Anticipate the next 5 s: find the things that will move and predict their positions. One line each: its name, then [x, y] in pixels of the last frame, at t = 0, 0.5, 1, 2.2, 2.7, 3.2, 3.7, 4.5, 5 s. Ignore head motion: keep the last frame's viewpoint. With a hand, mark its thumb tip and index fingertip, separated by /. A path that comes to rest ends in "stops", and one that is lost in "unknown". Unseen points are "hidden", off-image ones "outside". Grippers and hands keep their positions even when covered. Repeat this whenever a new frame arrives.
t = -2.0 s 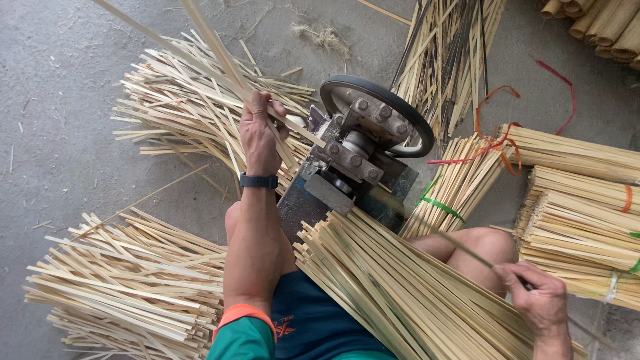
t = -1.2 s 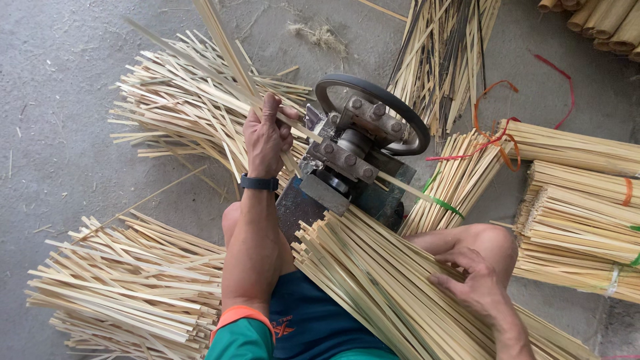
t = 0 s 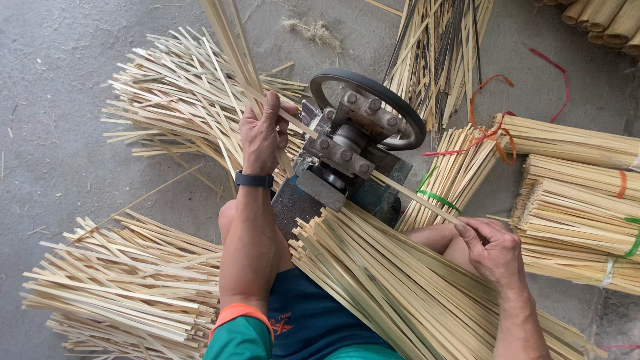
bunch of thin pale bamboo strips: [245, 75] [239, 79] [212, 77] [240, 80] [211, 80] [240, 81] [204, 88] [245, 83] [229, 79]
single bamboo strip: [375, 175] [222, 78] hidden hidden hidden hidden hidden hidden hidden
single bamboo strip: hidden hidden [489, 253] [243, 90] hidden hidden hidden hidden hidden
single bamboo strip: hidden hidden hidden [478, 272] [481, 252] [276, 113] hidden hidden hidden
single bamboo strip: hidden hidden hidden hidden hidden hidden [490, 261] [300, 127] [192, 67]
left hand: [270, 95]/[278, 102] [259, 91]/[272, 100] [232, 93]/[248, 93] [261, 95]/[273, 99] [235, 93]/[251, 97] [268, 95]/[276, 97] [221, 92]/[236, 90] [271, 96]/[275, 97] [250, 93]/[259, 95]
right hand: [457, 228]/[459, 222] [454, 261]/[454, 248] [504, 266]/[503, 259] [451, 268]/[449, 262] [468, 242]/[466, 236] [440, 275]/[438, 266] [496, 267]/[496, 261] [444, 262]/[444, 244] [440, 273]/[437, 270]

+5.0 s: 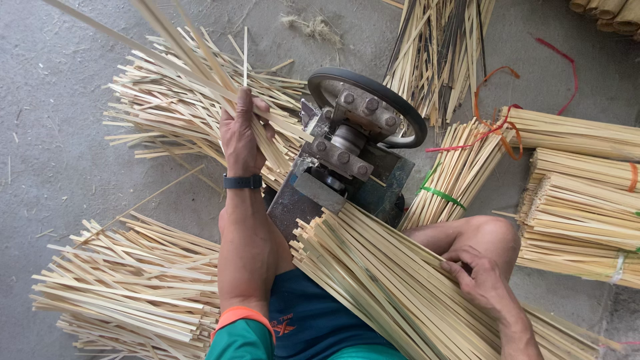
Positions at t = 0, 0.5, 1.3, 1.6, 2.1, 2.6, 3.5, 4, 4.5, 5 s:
bunch of thin pale bamboo strips: [218, 80] [198, 82] [223, 77] [227, 76] [182, 82] [223, 72] [224, 70] [186, 61] [206, 56] [162, 65]
single bamboo strip: hidden hidden [400, 187] [232, 87] hidden hidden hidden hidden hidden hidden
single bamboo strip: hidden hidden [481, 260] [473, 263] [494, 245] hidden hidden hidden hidden hidden
single bamboo strip: hidden hidden hidden hidden hidden [491, 248] [182, 55] hidden hidden hidden
single bamboo strip: hidden hidden hidden hidden hidden hidden hidden [482, 237] [212, 85] hidden
left hand: [240, 93]/[250, 95] [228, 93]/[234, 92] [263, 99]/[257, 91] [259, 97]/[260, 91] [223, 95]/[226, 100] [261, 97]/[253, 87] [254, 92]/[257, 88] [233, 91]/[236, 96] [252, 98]/[247, 91] [216, 96]/[223, 95]
right hand: [443, 268]/[440, 265] [449, 264]/[447, 258] [461, 230]/[461, 218] [448, 258]/[447, 250] [458, 230]/[456, 222] [449, 225]/[448, 217] [436, 251]/[435, 246] [437, 216]/[433, 207] [430, 259]/[428, 254] [458, 234]/[456, 226]

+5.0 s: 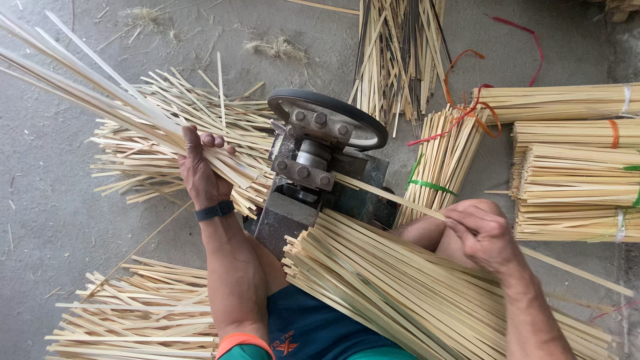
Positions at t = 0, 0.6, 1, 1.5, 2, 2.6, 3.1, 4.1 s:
bunch of thin pale bamboo strips: [130, 115] [171, 97] [152, 104] [166, 105] [170, 95] [169, 93] [156, 104] [178, 100]
single bamboo strip: [480, 233] [189, 122] hidden hidden hidden hidden hidden hidden
single bamboo strip: hidden hidden hidden hidden [424, 203] [131, 109] hidden hidden
single bamboo strip: hidden hidden hidden hidden hidden hidden [460, 243] [309, 171]
left hand: [185, 133]/[194, 130] [217, 129]/[215, 123] [197, 129]/[200, 128] [225, 133]/[210, 121] [236, 133]/[220, 118] [223, 129]/[218, 126] [205, 130]/[194, 117] [237, 131]/[223, 117]
right hand: [444, 223]/[440, 216] [419, 256]/[417, 248] [457, 237]/[455, 230] [441, 223]/[440, 216] [397, 218]/[395, 209] [429, 257]/[428, 251] [450, 248]/[447, 238] [438, 236]/[434, 220]

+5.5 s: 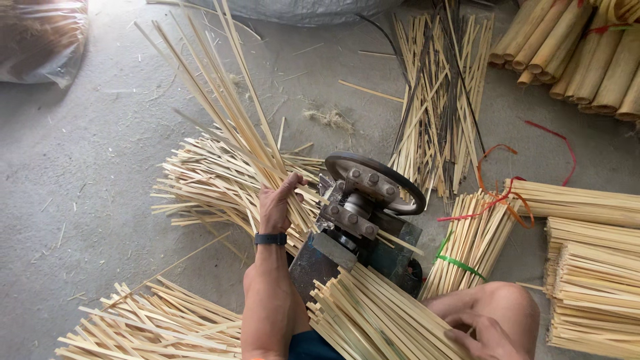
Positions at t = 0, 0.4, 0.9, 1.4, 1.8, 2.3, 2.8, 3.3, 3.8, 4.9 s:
bunch of thin pale bamboo strips: [240, 130] [240, 135] [229, 144] [214, 143] [226, 133] [255, 138] [266, 146] [234, 145] [303, 136] [317, 133]
single bamboo strip: hidden hidden [496, 308] [509, 312] hidden hidden hidden hidden hidden hidden
single bamboo strip: hidden hidden hidden hidden hidden [497, 306] [363, 223] hidden hidden hidden
left hand: [293, 175]/[290, 171] [283, 170]/[286, 173] [271, 169]/[275, 175] [258, 173]/[255, 168] [284, 181]/[271, 177] [296, 187]/[291, 177] [305, 185]/[303, 183] [277, 181]/[275, 174] [329, 213]/[324, 198] [334, 214]/[329, 202]
right hand: [448, 333]/[451, 327] [460, 330]/[456, 324] [502, 310]/[503, 304] [461, 289]/[470, 298] [448, 281]/[448, 281] [442, 275]/[440, 271] [449, 280]/[453, 271] [453, 326]/[456, 324] [450, 331]/[449, 332] [444, 330]/[442, 330]

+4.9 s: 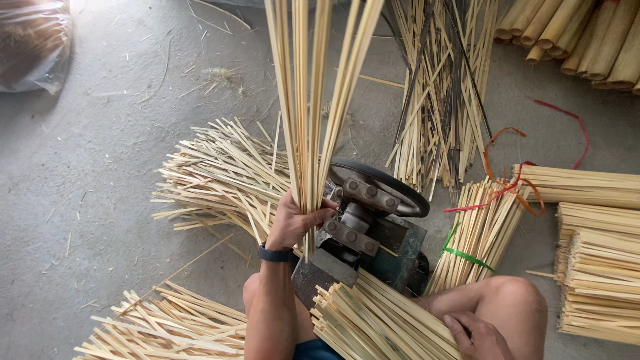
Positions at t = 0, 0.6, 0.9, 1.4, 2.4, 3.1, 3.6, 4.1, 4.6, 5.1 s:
bunch of thin pale bamboo strips: [308, 125] [256, 134] [170, 118] [218, 133] [232, 136] [235, 149] [247, 151] [247, 145] [212, 145] [244, 144]
single bamboo strip: hidden hidden hidden [498, 323] [199, 145] hidden hidden hidden hidden hidden
single bamboo strip: hidden hidden hidden hidden [493, 349] [512, 320] hidden hidden hidden hidden
single bamboo strip: hidden hidden hidden hidden hidden hidden [495, 310] [267, 177] hidden hidden
single bamboo strip: hidden hidden hidden hidden hidden hidden hidden hidden [512, 325] [376, 232]
left hand: [331, 211]/[325, 198] [308, 191]/[305, 191] [238, 170]/[220, 163] [280, 194]/[267, 179] [279, 185]/[271, 173] [273, 182]/[261, 168] [288, 188]/[276, 173] [285, 180]/[281, 170] [255, 177]/[254, 166] [285, 184]/[283, 173]
right hand: [451, 320]/[449, 319] [450, 320]/[451, 323] [454, 327]/[452, 321] [467, 322]/[463, 310] [452, 339]/[452, 329] [480, 299]/[476, 296] [454, 293]/[455, 281] [450, 337]/[451, 317] [487, 312]/[486, 303] [457, 279]/[456, 268]

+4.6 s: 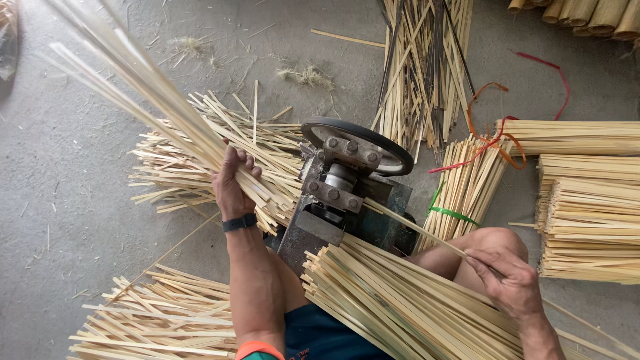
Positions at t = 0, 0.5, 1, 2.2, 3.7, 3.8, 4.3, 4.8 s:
bunch of thin pale bamboo strips: [180, 120] [215, 117] [209, 124] [205, 120] [218, 116] [215, 115] [190, 128] [207, 121]
single bamboo strip: [495, 274] [361, 198] [159, 117] hidden hidden hidden hidden hidden
single bamboo strip: hidden hidden hidden hidden hidden hidden [499, 277] [466, 242]
left hand: [230, 151]/[228, 140] [263, 156]/[260, 146] [242, 148]/[239, 138] [241, 148]/[245, 144] [259, 150]/[259, 145] [253, 150]/[252, 143] [232, 153]/[229, 147] [254, 154]/[241, 140]
right hand: [472, 264]/[470, 257] [441, 236]/[440, 226] [467, 280]/[461, 275] [451, 278]/[449, 274] [444, 287]/[445, 285] [451, 287]/[452, 274] [497, 277]/[496, 273] [460, 243]/[458, 238]

